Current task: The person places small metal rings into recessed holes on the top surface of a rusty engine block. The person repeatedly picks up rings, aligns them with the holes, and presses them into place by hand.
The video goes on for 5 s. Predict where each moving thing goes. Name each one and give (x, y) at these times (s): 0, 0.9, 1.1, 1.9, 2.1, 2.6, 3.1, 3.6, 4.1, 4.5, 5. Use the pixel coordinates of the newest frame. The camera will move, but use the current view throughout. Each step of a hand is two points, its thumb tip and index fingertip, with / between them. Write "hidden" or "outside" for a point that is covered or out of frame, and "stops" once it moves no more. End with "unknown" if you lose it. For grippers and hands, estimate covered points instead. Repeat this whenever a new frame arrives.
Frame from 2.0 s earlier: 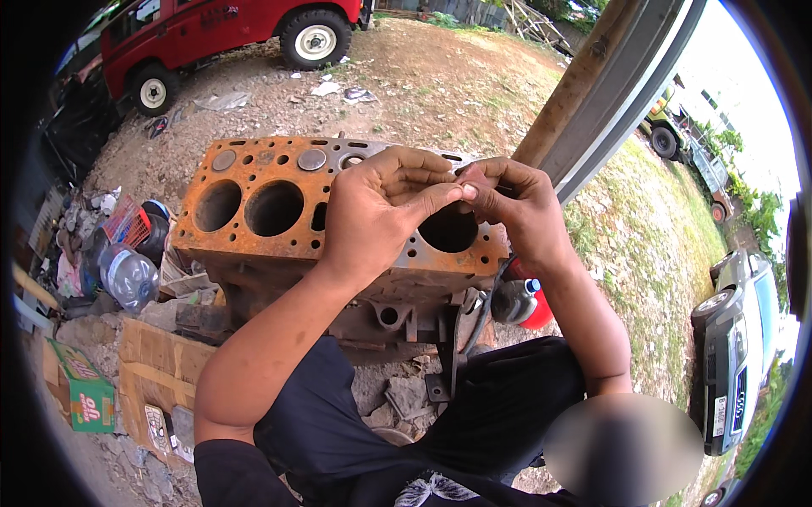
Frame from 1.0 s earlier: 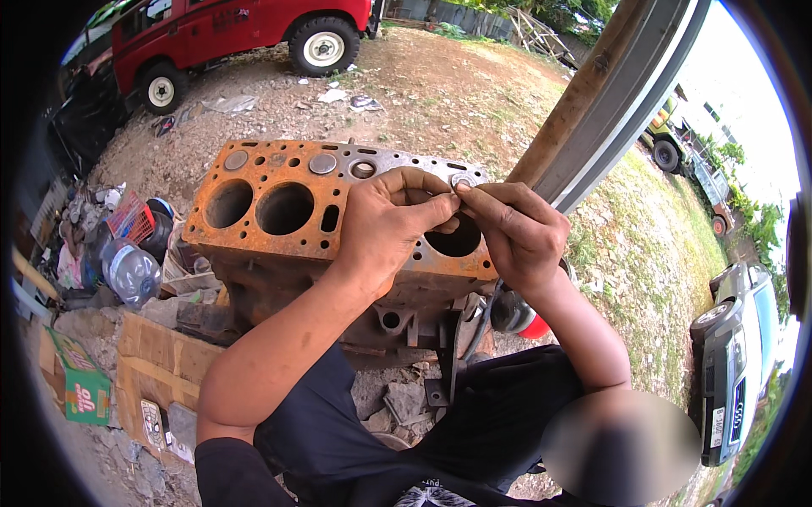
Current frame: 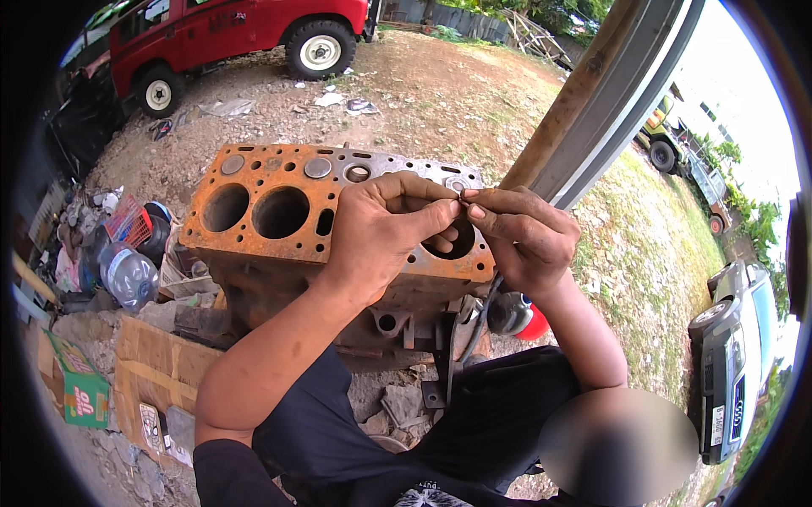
small folded piece of reddish-brown sandpaper: (462, 200) (451, 216) (451, 224) (455, 228) (455, 231) (459, 221) (482, 194) (477, 191) (474, 190) (474, 184) (477, 183)
left hand: (452, 209)/(455, 199) (444, 215)/(454, 214) (444, 220)/(453, 220) (452, 232)/(447, 233) (453, 232)/(449, 234) (456, 221)/(455, 227) (453, 213)/(458, 211) (440, 216)/(442, 215) (433, 204)/(433, 203) stops
right hand: (472, 217)/(471, 215) (456, 241)/(458, 214) (456, 251)/(459, 224) (470, 246)/(472, 233) (468, 246)/(474, 237) (471, 237)/(469, 224) (486, 204)/(485, 191) (486, 192)/(480, 180) (485, 188)/(476, 176) (492, 182)/(477, 178) (492, 186)/(477, 179)

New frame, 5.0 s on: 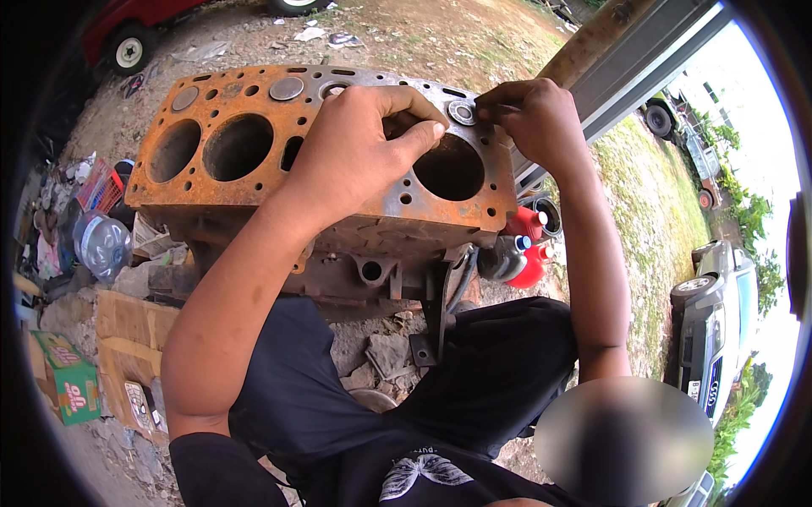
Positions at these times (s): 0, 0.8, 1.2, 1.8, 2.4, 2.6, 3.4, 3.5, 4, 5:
left hand: (430, 130)/(428, 129) (431, 131)/(426, 130) (423, 125)/(419, 125) (418, 119)/(415, 117) (414, 122)/(412, 118) (414, 118)/(413, 112) (410, 117)/(414, 108) (410, 115)/(412, 106) (412, 109)/(413, 101) (400, 115)/(405, 107)
right hand: (498, 116)/(480, 107) (495, 118)/(481, 109) (488, 111)/(478, 101) (496, 110)/(481, 104) (480, 108)/(475, 100) (479, 104)/(475, 96) (487, 117)/(479, 108) (486, 116)/(480, 106) (487, 126)/(490, 120) (500, 121)/(489, 115)

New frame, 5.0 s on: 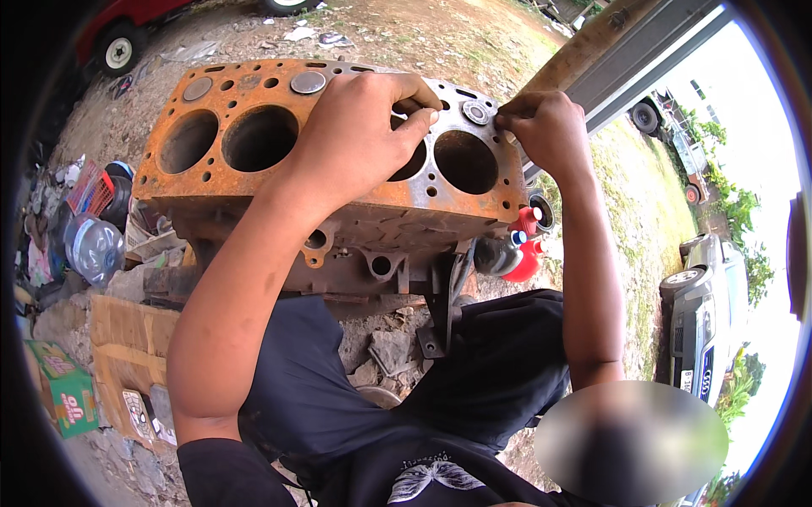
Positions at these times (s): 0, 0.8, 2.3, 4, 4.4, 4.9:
small folded piece of reddish-brown sandpaper: (497, 123) (488, 135) (485, 129) hidden hidden (510, 101)
left hand: (424, 112)/(427, 106) (422, 124)/(421, 112) (422, 121)/(417, 111) (393, 110)/(398, 103) (389, 110)/(396, 103) (404, 109)/(408, 102)
right hand: (508, 121)/(497, 115) (506, 127)/(503, 120) (496, 134)/(485, 123) (476, 123)/(464, 111) (474, 110)/(470, 109) (510, 106)/(506, 94)

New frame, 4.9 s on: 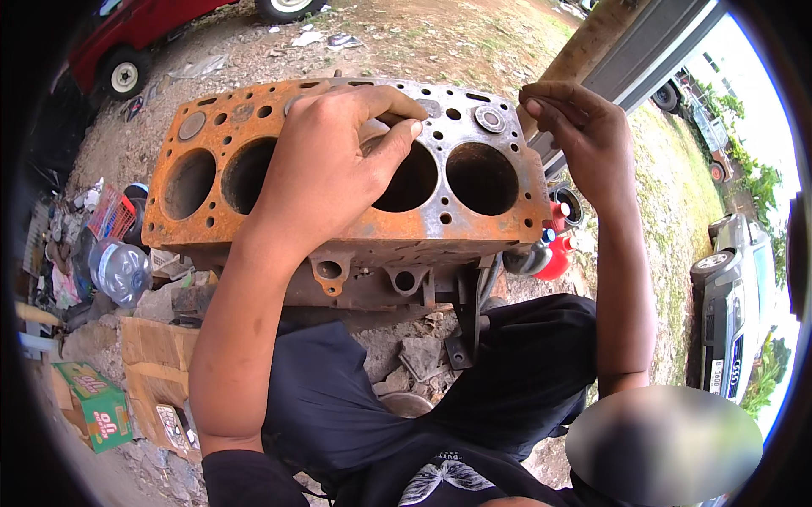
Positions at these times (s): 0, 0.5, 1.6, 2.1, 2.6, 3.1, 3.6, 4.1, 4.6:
small folded piece of reddish-brown sandpaper: (527, 103) (457, 81) (429, 101) (444, 104) (439, 118) (448, 101) hidden hidden hidden
left hand: (409, 127)/(413, 118) (447, 74)/(448, 71) (449, 114)/(457, 108) (437, 100)/(450, 105) (436, 108)/(450, 110) (441, 101)/(453, 99) (445, 109)/(454, 107) (444, 105)/(451, 102) (446, 122)/(452, 119)
right hand: (527, 109)/(522, 95) (461, 87)/(466, 62) (537, 65)/(518, 51) (544, 69)/(527, 54) (551, 73)/(534, 61) (560, 74)/(540, 64) (552, 74)/(536, 66) (562, 72)/(544, 65) (559, 72)/(539, 71)

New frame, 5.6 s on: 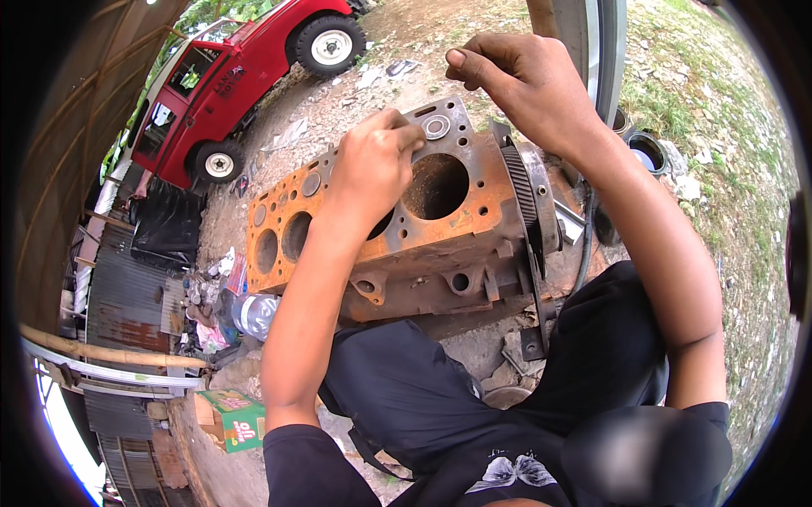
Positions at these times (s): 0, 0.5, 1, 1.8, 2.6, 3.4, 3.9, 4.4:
small folded piece of reddish-brown sandpaper: hidden hidden hidden (355, 182) (411, 125) (450, 142) (467, 136) (453, 137)
left hand: (412, 139)/(417, 132) (411, 144)/(420, 140) (417, 165)/(423, 156) (381, 169)/(377, 159) (398, 113)/(404, 99) (371, 142)/(376, 130) (374, 144)/(376, 130) (356, 149)/(360, 140)
right hand: (448, 60)/(460, 66) (441, 63)/(453, 70) (455, 61)/(474, 72) (445, 73)/(454, 71) (417, 90)/(397, 89) (460, 141)/(448, 131) (474, 130)/(459, 130) (456, 132)/(450, 126)

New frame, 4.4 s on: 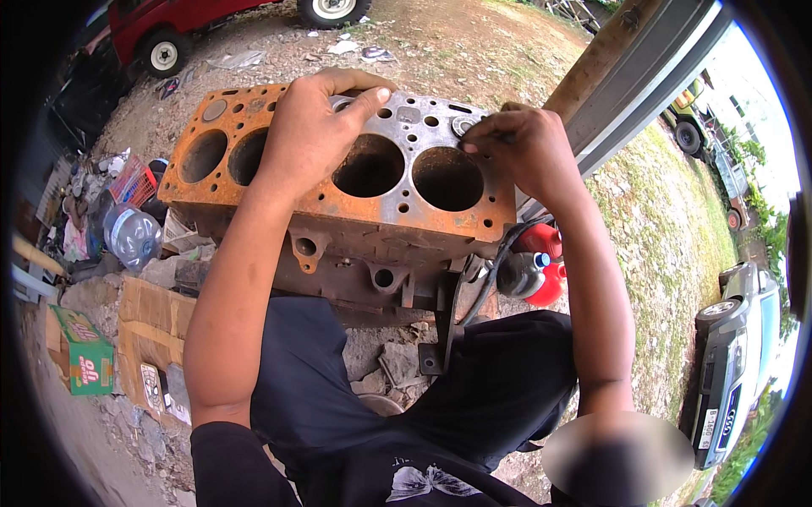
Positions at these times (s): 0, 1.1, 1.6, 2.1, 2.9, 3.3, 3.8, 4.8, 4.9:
small folded piece of reddish-brown sandpaper: (466, 143) (447, 139) (472, 149) (465, 149) (477, 153) (458, 142) (477, 150) (557, 113) (552, 112)
left hand: (387, 99)/(387, 93) (365, 98)/(370, 90) (388, 99)/(400, 93) (375, 96)/(386, 88) (399, 104)/(411, 96) (395, 104)/(406, 86) (389, 111)/(399, 88) (359, 128)/(363, 108) (359, 128)/(365, 108)
right hand: (472, 140)/(468, 132) (451, 137)/(449, 126) (472, 146)/(470, 137) (470, 141)/(461, 139) (477, 152)/(475, 141) (464, 142)/(461, 133) (483, 144)/(476, 137) (560, 114)/(556, 105) (553, 113)/(551, 102)

